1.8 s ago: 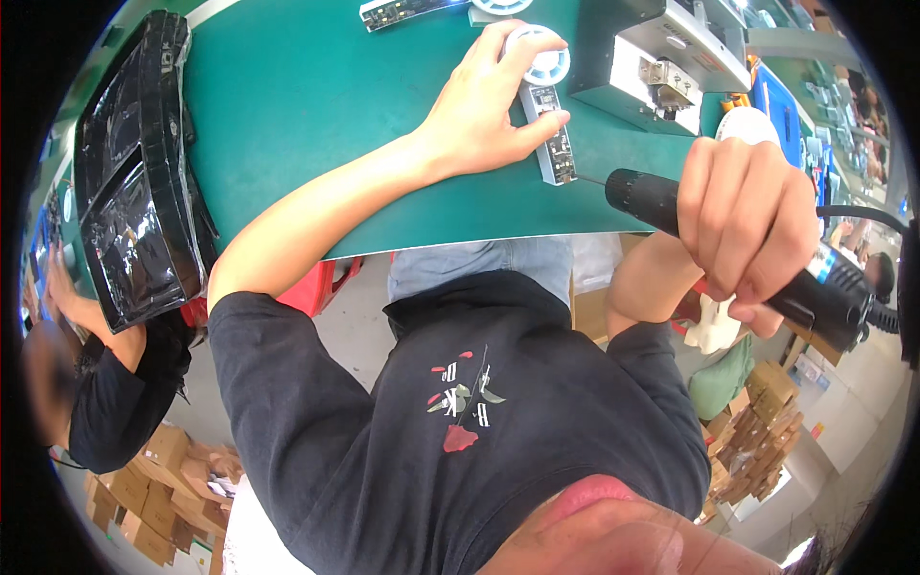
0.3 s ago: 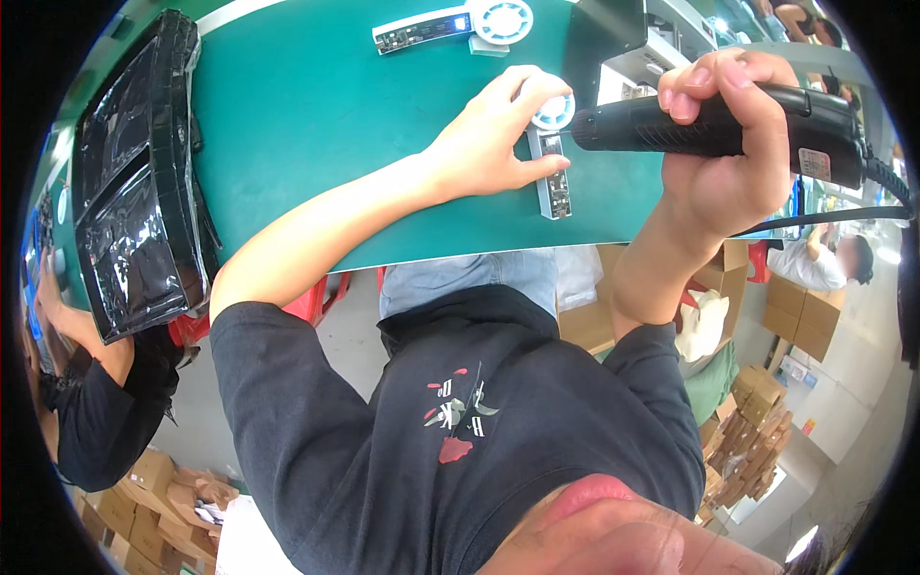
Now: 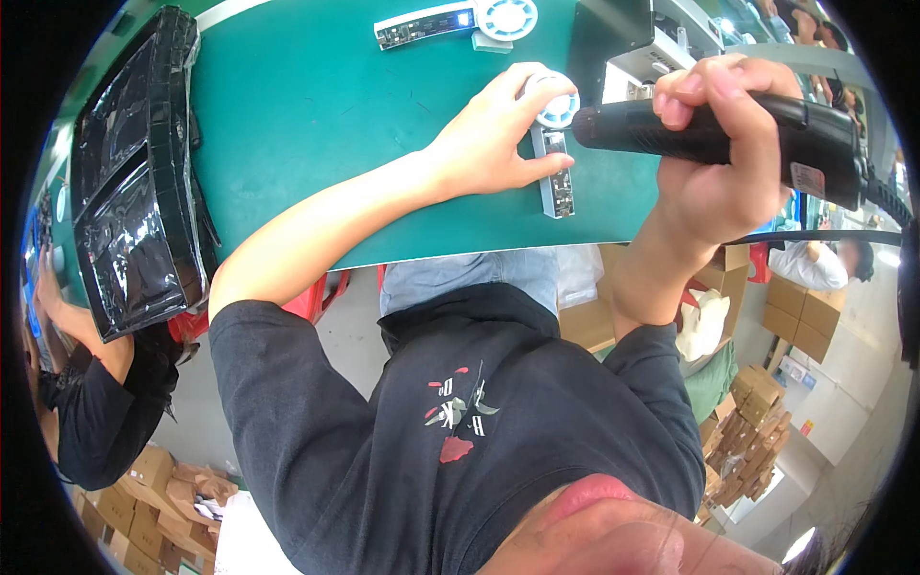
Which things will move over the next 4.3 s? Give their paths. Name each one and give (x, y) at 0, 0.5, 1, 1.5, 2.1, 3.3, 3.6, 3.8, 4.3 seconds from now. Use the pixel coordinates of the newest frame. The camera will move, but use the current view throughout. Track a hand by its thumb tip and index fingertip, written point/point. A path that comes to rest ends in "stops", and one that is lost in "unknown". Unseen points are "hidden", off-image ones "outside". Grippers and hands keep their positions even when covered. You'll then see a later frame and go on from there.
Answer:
black electric screwdriver: (719, 134) (746, 156) (754, 169) (751, 173) (737, 172) (699, 169) (720, 147) (736, 233) (649, 232)
light blue handheld fan with open handle: (552, 144) (551, 140) (552, 141) (553, 141) (553, 140) (555, 141) (552, 136) (551, 129) outside
left hand: (562, 160)/(576, 93) (558, 148)/(561, 120) (556, 149)/(558, 132) (556, 152)/(559, 136) (554, 152)/(554, 135) (556, 160)/(580, 96) (557, 157)/(576, 99) (560, 183)/(567, 159) (555, 56)/(566, 32)
right hand: (743, 97)/(736, 76) (820, 149)/(808, 119) (822, 156)/(817, 131) (815, 164)/(806, 134) (793, 154)/(785, 131) (671, 112)/(703, 102) (727, 107)/(739, 79) (733, 212)/(739, 192) (636, 210)/(638, 196)

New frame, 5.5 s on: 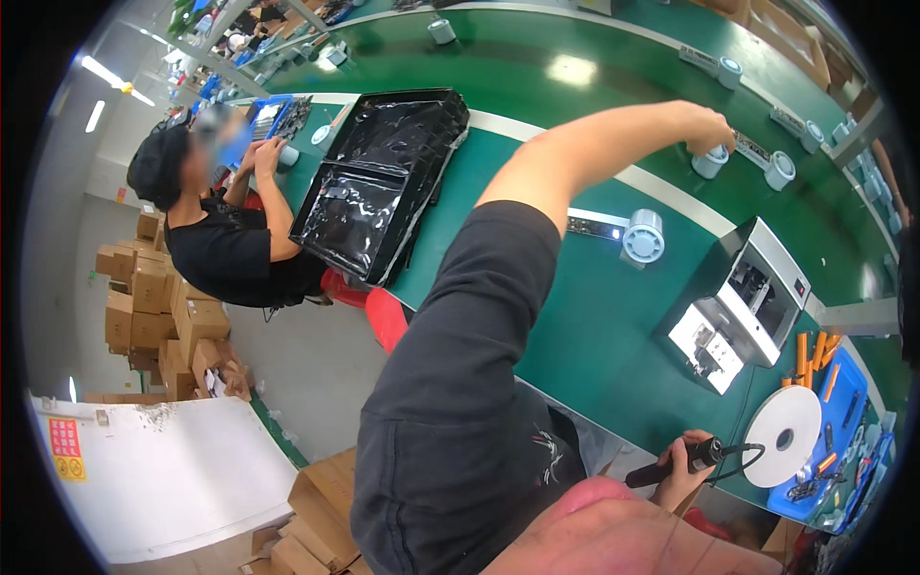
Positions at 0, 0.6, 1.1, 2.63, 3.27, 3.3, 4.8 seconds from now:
light blue handheld fan with open handle: (710, 155) (607, 302) (600, 364) (605, 370) (613, 369) (612, 369) (613, 360)
left hand: (696, 147)/(726, 156) (627, 292)/(654, 239) (602, 369)/(634, 309) (581, 426)/(612, 395) (585, 424)/(616, 400) (586, 422)/(615, 400) (600, 400)/(655, 345)
right hand: (677, 440)/(691, 432) (687, 430)/(698, 422) (685, 433)/(697, 425) (709, 434)/(714, 427) (704, 438)/(712, 431) (705, 438)/(712, 430) (684, 434)/(696, 431)

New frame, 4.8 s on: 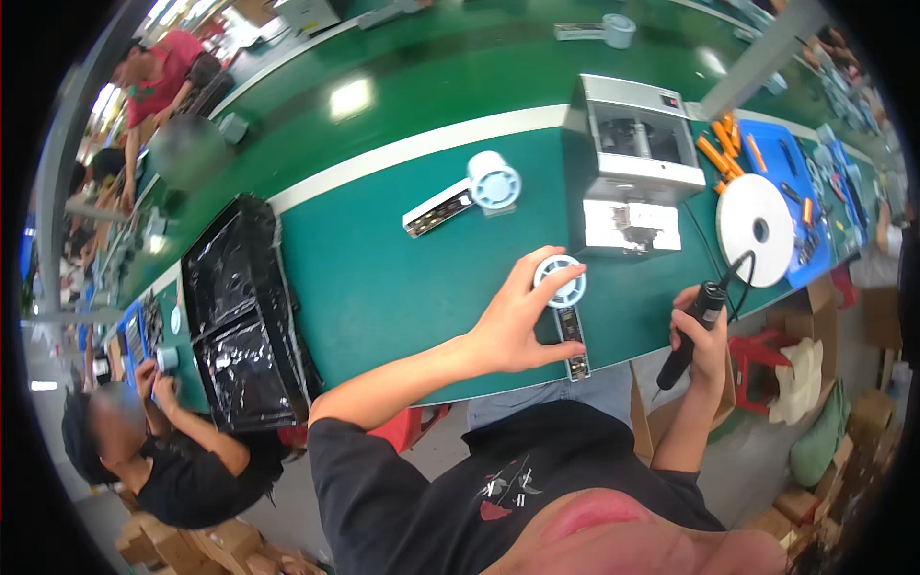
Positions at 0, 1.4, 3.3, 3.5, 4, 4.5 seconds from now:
black electric screwdriver: (690, 335) (699, 337) (724, 312) (702, 302) (670, 270) (671, 270)
light blue handheld fan with open handle: (565, 310) (568, 309) (568, 296) stops
left hand: (583, 348)/(593, 264) (572, 333)/(565, 240) (581, 314)/(563, 231) stops
right hand: (680, 313)/(688, 301) (683, 312)/(689, 308) (732, 263)/(744, 252) (729, 253)/(720, 238) (680, 218)/(673, 203) (653, 224)/(663, 214)

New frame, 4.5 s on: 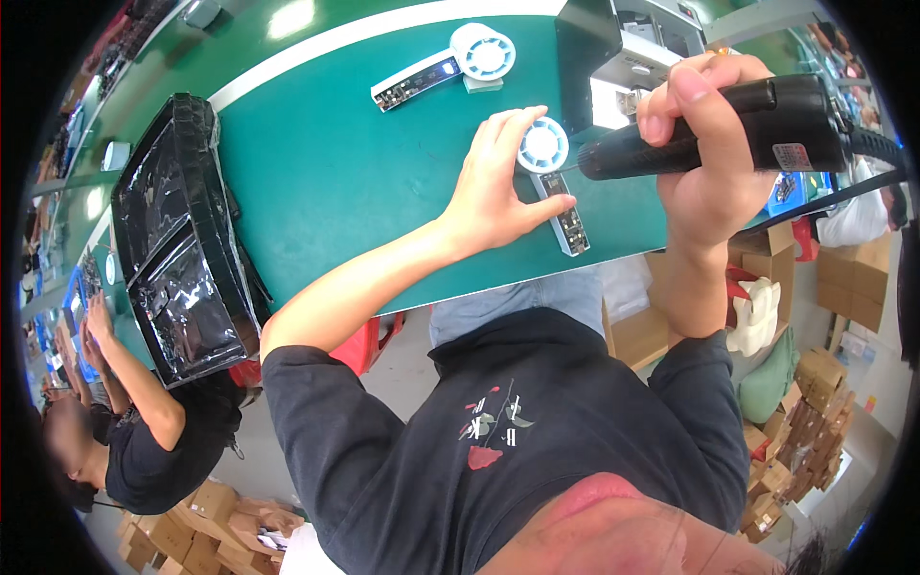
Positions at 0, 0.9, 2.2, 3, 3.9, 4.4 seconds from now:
black electric screwdriver: (712, 137) (802, 124) (773, 231) (765, 260) (733, 224) (735, 240)
light blue handheld fan with open handle: (551, 181) (549, 181) (544, 162) (526, 157) stops
right hand: (694, 86)/(703, 79) (806, 66)/(812, 75) (802, 207)/(805, 199) (788, 239)/(791, 213) (713, 185)/(741, 173) (671, 215)/(711, 201)

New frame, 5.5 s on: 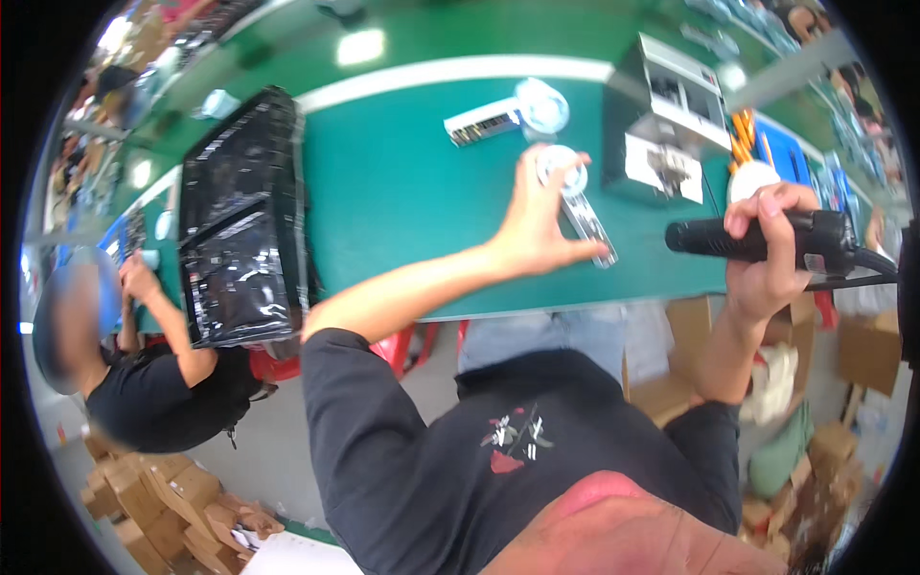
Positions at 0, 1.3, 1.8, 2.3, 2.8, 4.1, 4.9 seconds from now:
black electric screwdriver: (755, 239) (695, 285) (784, 154) (747, 199) (683, 177) (668, 193) (821, 180)
light blue handheld fan with open handle: (575, 203) (577, 205) (587, 214) (589, 214) (596, 217) (594, 218) (586, 214)
left hand: (600, 247)/(588, 156) (599, 249)/(591, 161) (598, 243)/(602, 171) (599, 246)/(603, 177) (604, 245)/(607, 179) (602, 246)/(609, 182) (595, 252)/(603, 214)
right hand: (769, 199)/(781, 198) (673, 278)/(711, 267) (814, 105)/(802, 109) (775, 158)/(757, 157) (691, 134)/(681, 132) (655, 205)/(676, 172) unknown

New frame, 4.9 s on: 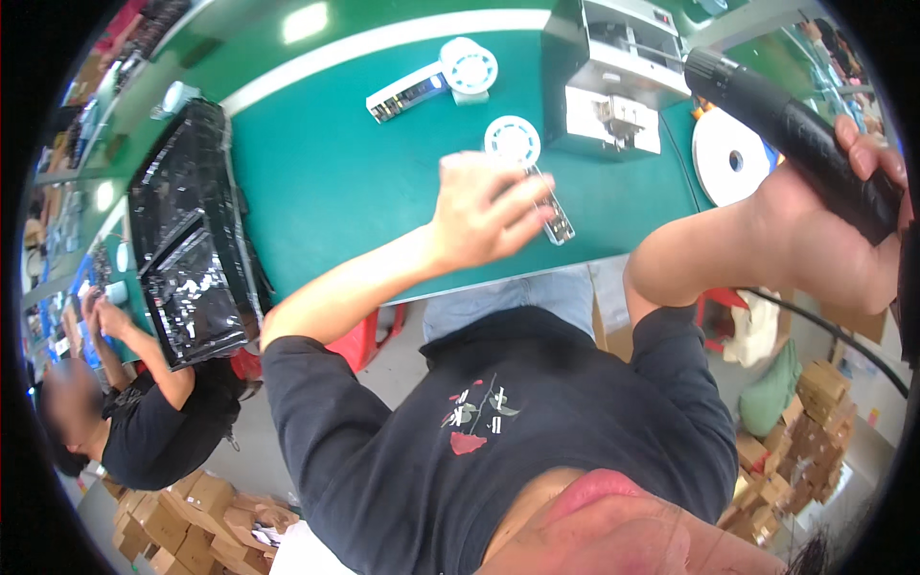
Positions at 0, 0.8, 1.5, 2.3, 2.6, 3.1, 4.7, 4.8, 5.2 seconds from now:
black electric screwdriver: (798, 137) (853, 163) (851, 152) (805, 149) (852, 158) (793, 136) (770, 49) (764, 44) (765, 52)
light blue handheld fan with open handle: (529, 175) outside outside stops
left hand: (541, 215)/(543, 175) outside outside (789, 259)/(802, 274) (775, 232)/(786, 219) (763, 139)/(779, 97) (798, 75)/outside (794, 64)/outside outside

